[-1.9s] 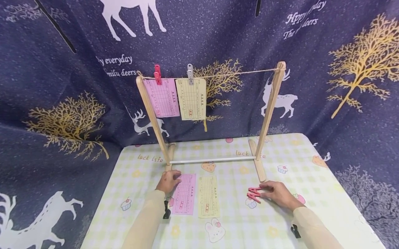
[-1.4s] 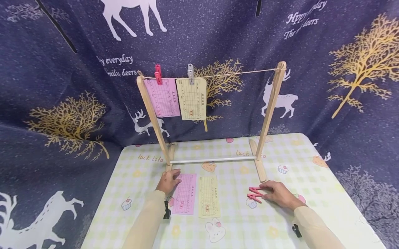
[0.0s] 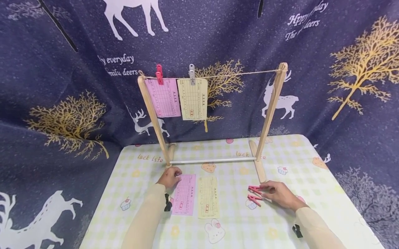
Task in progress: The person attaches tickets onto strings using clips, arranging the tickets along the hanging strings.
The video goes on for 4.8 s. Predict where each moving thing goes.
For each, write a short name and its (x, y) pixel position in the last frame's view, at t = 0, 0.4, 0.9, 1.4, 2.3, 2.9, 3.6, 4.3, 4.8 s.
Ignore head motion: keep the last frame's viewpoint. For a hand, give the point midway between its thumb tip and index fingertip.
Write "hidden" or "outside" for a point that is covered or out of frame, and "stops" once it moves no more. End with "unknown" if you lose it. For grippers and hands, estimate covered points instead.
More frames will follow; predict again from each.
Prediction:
pink paper ticket: (185, 194) (185, 193) (188, 188) (185, 183) (190, 169) (198, 157) (207, 140) (212, 124) (216, 114)
red clothespin: (254, 189) (255, 188) (256, 186) (258, 179) (261, 165) (266, 147) (266, 125) (265, 106) (256, 89)
left hand: (180, 177) (180, 178) (177, 176) (177, 169) (181, 154) (188, 143) (196, 126) (199, 111) (205, 99)
right hand: (260, 191) (260, 190) (260, 184) (261, 176) (264, 164) (268, 142) (269, 123) (266, 101) (258, 83)

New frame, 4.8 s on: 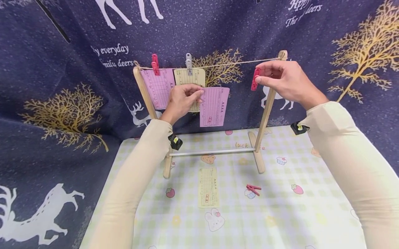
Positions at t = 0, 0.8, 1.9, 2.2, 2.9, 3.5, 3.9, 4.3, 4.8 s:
pink paper ticket: (214, 107) (220, 95) (222, 90) stops
red clothespin: (255, 80) (236, 53) (224, 61) stops
left hand: (203, 91) (207, 76) (209, 71) (210, 69) (209, 70) (197, 92) (189, 117) (187, 133) (191, 149)
right hand: (257, 74) (237, 45) (223, 52) (223, 54) (227, 53) (247, 77) (268, 100) (275, 123) (269, 147)

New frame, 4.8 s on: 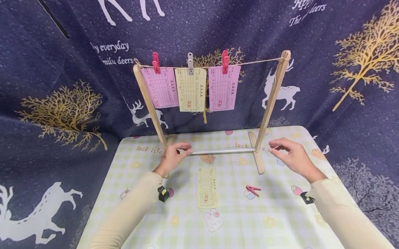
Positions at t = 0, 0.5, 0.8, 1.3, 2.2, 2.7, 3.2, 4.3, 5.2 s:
yellow paper ticket: (208, 187) (208, 187) (208, 187) (208, 187) (208, 187) (208, 187) (207, 188) (211, 175) (217, 155)
red clothespin: (253, 190) (253, 190) (253, 190) (253, 190) (252, 189) (252, 188) (252, 187) (259, 169) (265, 150)
left hand: (191, 148) (198, 157) (200, 160) (200, 162) (201, 170) (201, 171) (201, 173) (207, 159) (208, 145)
right hand: (270, 148) (263, 164) (261, 173) (258, 181) (255, 191) (256, 192) (256, 190) (261, 168) (266, 147)

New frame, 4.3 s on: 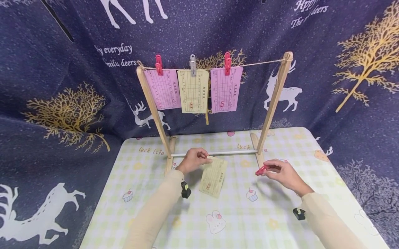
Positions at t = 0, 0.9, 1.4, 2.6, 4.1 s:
yellow paper ticket: (213, 176) (219, 155) (225, 144) (250, 102) (262, 87)
red clothespin: (262, 170) (268, 151) (270, 132) (281, 76) (270, 54)
left hand: (209, 161) (211, 146) (219, 133) (238, 88) (253, 68)
right hand: (263, 169) (269, 149) (272, 131) (286, 71) (271, 47)

